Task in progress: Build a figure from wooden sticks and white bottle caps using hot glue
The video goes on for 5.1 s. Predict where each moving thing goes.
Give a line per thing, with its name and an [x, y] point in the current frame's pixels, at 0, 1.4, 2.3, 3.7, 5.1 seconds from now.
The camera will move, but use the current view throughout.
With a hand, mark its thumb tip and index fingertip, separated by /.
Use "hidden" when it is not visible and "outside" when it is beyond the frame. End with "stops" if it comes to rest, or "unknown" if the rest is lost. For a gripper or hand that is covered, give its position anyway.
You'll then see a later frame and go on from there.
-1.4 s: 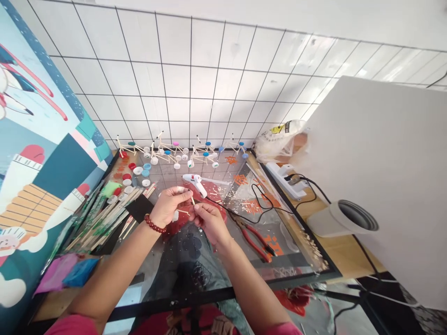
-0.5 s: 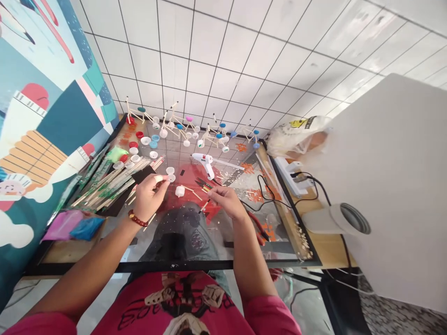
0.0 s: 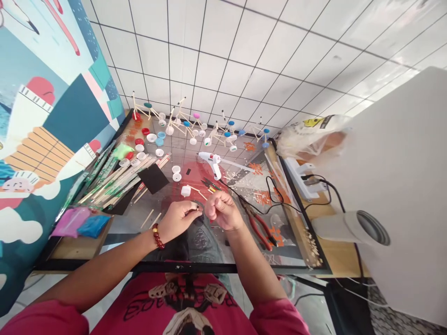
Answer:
white bottle cap with attached stick: [186, 191] [186, 191] [186, 190] [186, 191] [161, 170]
short wooden stick: [198, 208] [178, 212] stops
left hand: [203, 212]/[203, 215] [168, 177]/[167, 176] [190, 195]/[187, 176] [188, 192]/[186, 185] [158, 169]/[157, 164]
right hand: [217, 199]/[213, 206] [270, 233]/[255, 235] [201, 200]/[205, 198] [207, 191]/[204, 189] [156, 229]/[156, 229]

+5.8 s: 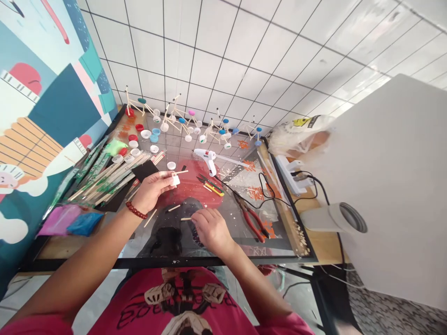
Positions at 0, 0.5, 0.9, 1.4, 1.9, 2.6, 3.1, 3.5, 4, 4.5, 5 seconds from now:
white bottle cap with attached stick: [175, 180] [181, 186] [179, 186] [179, 186] [180, 188] [179, 184] [176, 179] stops
short wooden stick: [186, 219] [188, 194] [189, 195] [196, 191] [193, 200] stops
white hot glue gun: [207, 157] [207, 157] [207, 157] [207, 157] [207, 157] [212, 155] [210, 189] stops
left hand: [176, 180]/[175, 175] [182, 184]/[180, 181] [182, 187]/[184, 184] [177, 191]/[182, 185] [179, 190]/[184, 184] [180, 188]/[180, 183] [177, 184]/[177, 178] stops
right hand: [196, 219]/[191, 219] [195, 193]/[192, 194] [195, 195]/[192, 195] [197, 193]/[193, 191] [193, 199]/[191, 201] [208, 162]/[209, 159] [211, 197]/[209, 188] stops

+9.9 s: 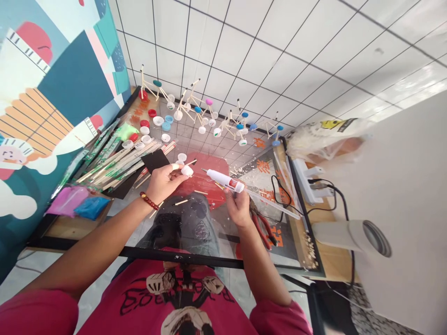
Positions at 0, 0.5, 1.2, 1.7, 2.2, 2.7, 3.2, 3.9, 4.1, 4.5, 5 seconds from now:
short wooden stick: [200, 193] [200, 193] [200, 193] [201, 184] [200, 190] [196, 182] stops
white hot glue gun: [227, 181] [229, 159] [222, 156] stops
right hand: [225, 190]/[227, 183] [224, 166]/[227, 160] [226, 180]/[222, 178] [200, 185]/[200, 183] [205, 189]/[204, 192] [203, 182]/[198, 183] stops

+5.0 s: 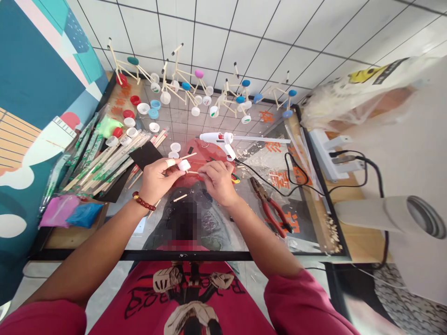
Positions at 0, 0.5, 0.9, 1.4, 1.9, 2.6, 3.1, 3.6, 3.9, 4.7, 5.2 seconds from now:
right hand: [202, 172]/[197, 174] [200, 172]/[197, 174] [200, 173]/[195, 174] [204, 175]/[198, 171] [201, 173]/[198, 174] [211, 168]/[204, 165] [200, 174]/[197, 172] [198, 175]/[194, 176] [198, 175]/[194, 176] [220, 165]/[221, 166] [205, 174]/[202, 173]

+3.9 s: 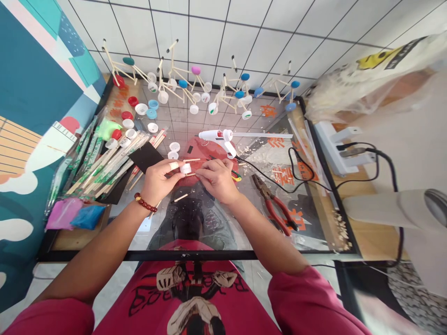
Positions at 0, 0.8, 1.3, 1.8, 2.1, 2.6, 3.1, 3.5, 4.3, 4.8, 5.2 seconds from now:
right hand: [198, 174]/[194, 176] [220, 163]/[221, 164] [205, 174]/[202, 172] [196, 174]/[194, 170] [196, 174]/[194, 173] [197, 173]/[194, 175] [197, 172]/[193, 174] [196, 173]/[194, 174] [206, 168]/[199, 165] [201, 176]/[199, 174] [202, 172]/[198, 175]

